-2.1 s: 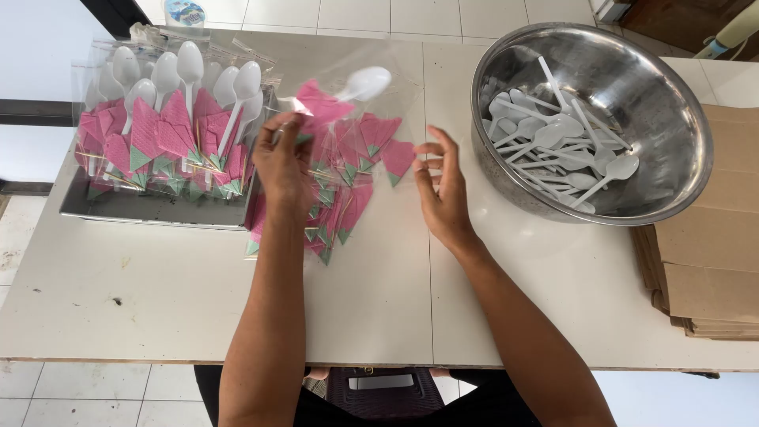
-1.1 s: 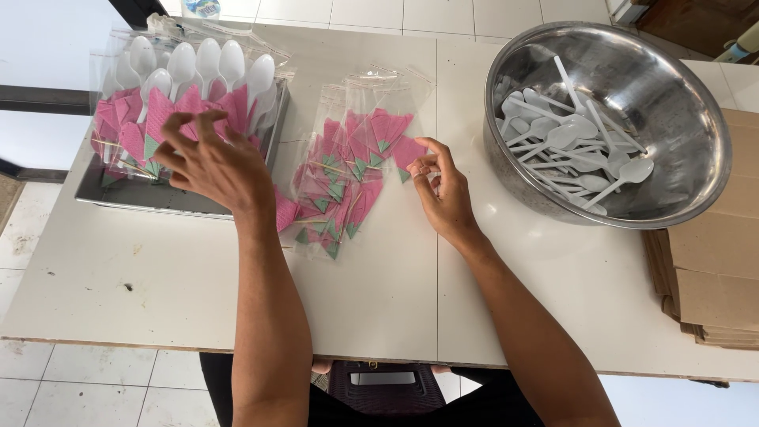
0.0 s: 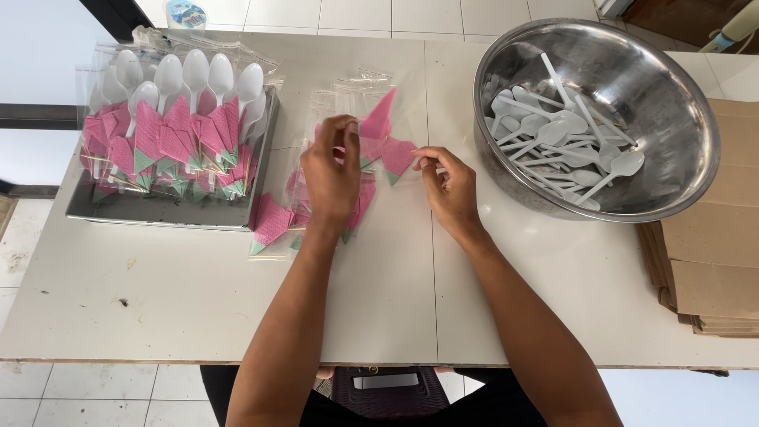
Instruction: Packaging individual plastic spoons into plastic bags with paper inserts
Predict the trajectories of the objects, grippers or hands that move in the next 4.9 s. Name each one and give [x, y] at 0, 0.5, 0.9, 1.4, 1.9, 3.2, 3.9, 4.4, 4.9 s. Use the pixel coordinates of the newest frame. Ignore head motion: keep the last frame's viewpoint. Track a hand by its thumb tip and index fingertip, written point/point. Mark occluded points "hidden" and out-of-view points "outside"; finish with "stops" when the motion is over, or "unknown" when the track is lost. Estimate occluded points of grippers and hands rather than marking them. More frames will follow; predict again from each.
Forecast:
clear bag with pink folded napkin: [377, 119] [389, 138] [383, 162] [378, 157] [382, 159] [379, 171] [380, 171] [387, 153] [378, 143]
left hand: [351, 129]/[355, 124] [344, 136]/[359, 127] [320, 148]/[339, 143] [318, 138]/[330, 125] [397, 170]/[405, 134] [391, 167]/[389, 166] [381, 182]/[382, 160] [365, 147]/[344, 115] [365, 124]/[316, 98]
right hand: [427, 163]/[412, 155] [441, 146]/[439, 137] [454, 139]/[420, 143] [418, 160]/[417, 152] [415, 162]/[416, 159] [429, 160]/[431, 147] [418, 160]/[418, 157] [410, 166]/[406, 154] [395, 181]/[384, 153]

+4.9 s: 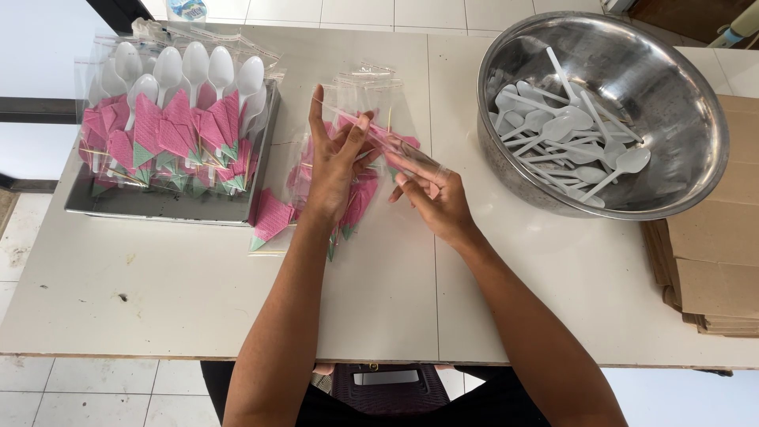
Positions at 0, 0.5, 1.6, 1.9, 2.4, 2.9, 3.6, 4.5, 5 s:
clear bag with pink folded napkin: [379, 138] [377, 136] [360, 126] [355, 127] [356, 126] [357, 123] [352, 118] [344, 112] [345, 111]
wooden toothpick: hidden hidden hidden hidden [618, 106] [645, 90] [416, 120] hidden hidden
left hand: [366, 118]/[316, 91] [359, 119]/[323, 85] [333, 110]/[303, 93] [330, 107]/[299, 93] [331, 108]/[299, 91] [330, 106]/[302, 91] [314, 106]/[316, 106] [306, 106]/[322, 114] [306, 105]/[320, 114]
right hand: [396, 176]/[385, 147] [396, 181]/[386, 140] [629, 96]/[623, 100] [625, 116]/[612, 120] [632, 128]/[611, 130] [673, 103]/[672, 99] [444, 117]/[434, 126] [594, 124]/[585, 126] [667, 149]/[633, 143]

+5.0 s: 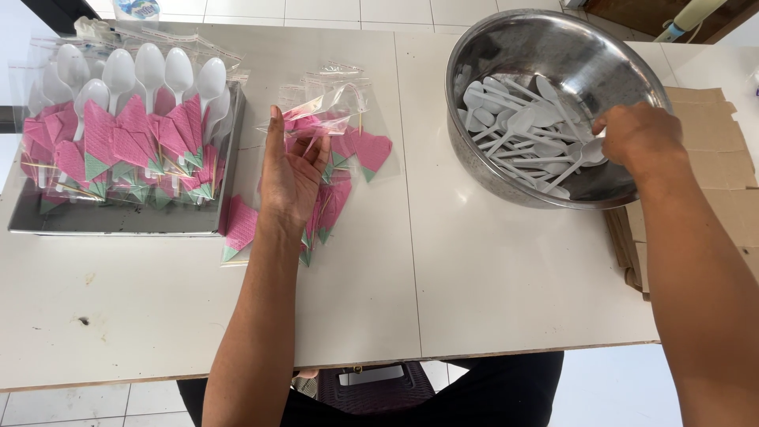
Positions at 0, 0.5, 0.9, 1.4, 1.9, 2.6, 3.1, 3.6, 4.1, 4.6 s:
clear bag with pink folded napkin: [314, 116] [311, 117] [309, 117] [308, 117] [307, 117] [309, 117] [312, 119] [325, 128] [335, 132] [358, 130]
white plastic spoon: [578, 164] [578, 164] [578, 164] [563, 179] [575, 145] [556, 72] [394, 120] [338, 140] [341, 138] [362, 133]
left hand: [273, 112]/[289, 120] [270, 113]/[288, 120] [268, 112]/[285, 120] [267, 113]/[284, 118] [269, 114]/[285, 119] [269, 113]/[289, 120] [274, 113]/[287, 123] [288, 111]/[287, 114] [293, 108]/[293, 107] [324, 131]/[320, 123]
right hand: [624, 143]/[593, 137] [607, 148]/[604, 152] [596, 173]/[607, 155] [591, 176]/[603, 163] [625, 130]/[615, 127] [647, 69]/[654, 62] [470, 115]/[469, 111] [390, 133]/[393, 136] [380, 155]/[380, 136] [418, 145]/[412, 135]

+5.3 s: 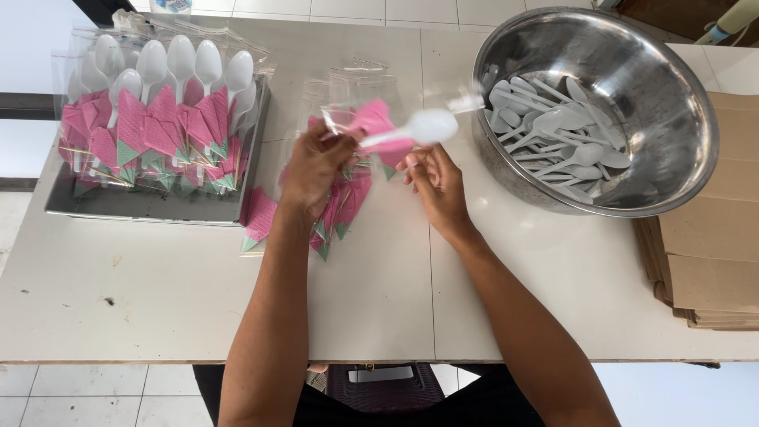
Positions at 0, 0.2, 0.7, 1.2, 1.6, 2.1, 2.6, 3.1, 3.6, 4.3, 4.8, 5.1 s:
clear bag with pink folded napkin: [397, 128] [398, 154] [171, 64] [96, 103] stops
clear bag with pink folded napkin: [393, 157] [393, 157] [393, 157] [393, 157] [393, 157] [402, 152] [380, 165] [397, 185] [389, 190] [385, 195] stops
white plastic spoon: [407, 132] [410, 150] [179, 48] [98, 89] stops
left hand: [361, 134]/[356, 130] [385, 177]/[379, 148] [182, 110]/[128, 63] [96, 139]/[85, 117] [118, 102]/[119, 88] [377, 144]/[376, 152] [343, 127]/[346, 118] [388, 166]/[398, 133] [391, 148]/[395, 141] [398, 155]/[397, 148] [409, 155]/[387, 124] [409, 148]/[422, 163]
right hand: [411, 161]/[408, 151] [420, 154]/[410, 158] [420, 152]/[401, 164] [415, 154]/[398, 167] [404, 164]/[413, 139] [406, 168]/[406, 159] [376, 191]/[377, 177] [416, 155]/[435, 134] [401, 164]/[406, 146] [417, 153]/[440, 113] [404, 164]/[421, 122] [412, 153]/[426, 145]

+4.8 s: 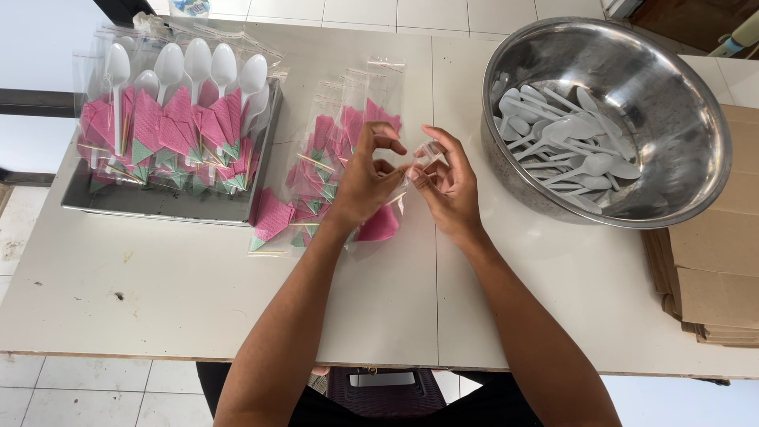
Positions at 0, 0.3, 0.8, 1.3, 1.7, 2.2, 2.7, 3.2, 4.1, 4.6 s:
clear bag with pink folded napkin: [388, 199] [387, 200] [378, 211] [372, 207] [386, 187] [392, 159] [386, 132] [376, 137] [382, 141] [376, 137]
left hand: [416, 161]/[396, 130] [417, 154]/[430, 169] [403, 186]/[407, 178] [396, 176]/[395, 168] [377, 189]/[383, 171] [375, 159]/[367, 130] [348, 117]/[335, 101] [360, 120]/[322, 89] [365, 122]/[328, 91] [349, 121]/[328, 107]
right hand: [411, 170]/[429, 129] [420, 159]/[434, 151] [423, 159]/[428, 143] [406, 169]/[408, 153] [431, 158]/[424, 155] [427, 159]/[426, 151] [432, 158]/[422, 132] [396, 191]/[385, 153] [398, 193]/[388, 147] [404, 176]/[399, 147]

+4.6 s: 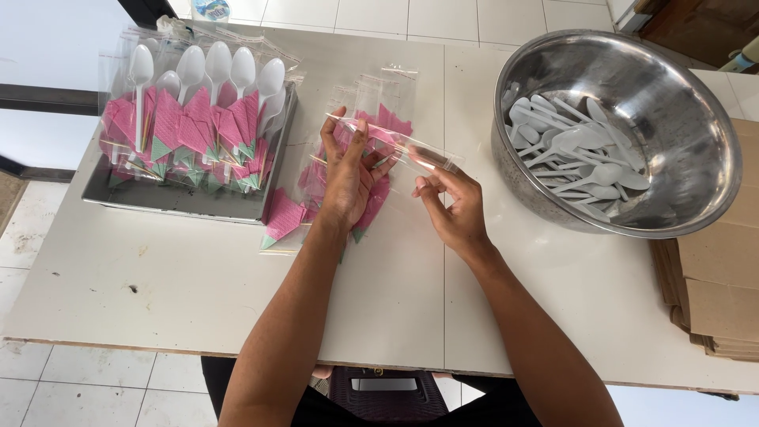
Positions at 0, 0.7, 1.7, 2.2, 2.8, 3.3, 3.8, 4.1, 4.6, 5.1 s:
clear bag with pink folded napkin: [389, 141] [394, 142] [385, 136] [389, 140] [389, 140] [386, 138] [382, 132] [379, 130] [381, 135] [383, 135]
white plastic spoon: hidden hidden [590, 180] [590, 180] [586, 180] [608, 170] [633, 88] [539, 137] [446, 153] [403, 147]
left hand: [363, 125]/[342, 111] [377, 128]/[351, 109] [360, 122]/[332, 112] [358, 123]/[338, 113] [358, 124]/[337, 115] [355, 123]/[334, 115] [345, 119]/[333, 116] [340, 118]/[329, 118] [349, 116]/[333, 114] [348, 115]/[332, 113]
right hand: [415, 179]/[412, 152] [410, 180]/[410, 149] [437, 164]/[437, 151] [642, 115]/[636, 105] [611, 179]/[607, 168] [640, 175]/[638, 175] [668, 121]/[674, 115] [600, 176]/[580, 150] [505, 167]/[488, 159] [448, 151]/[452, 154]

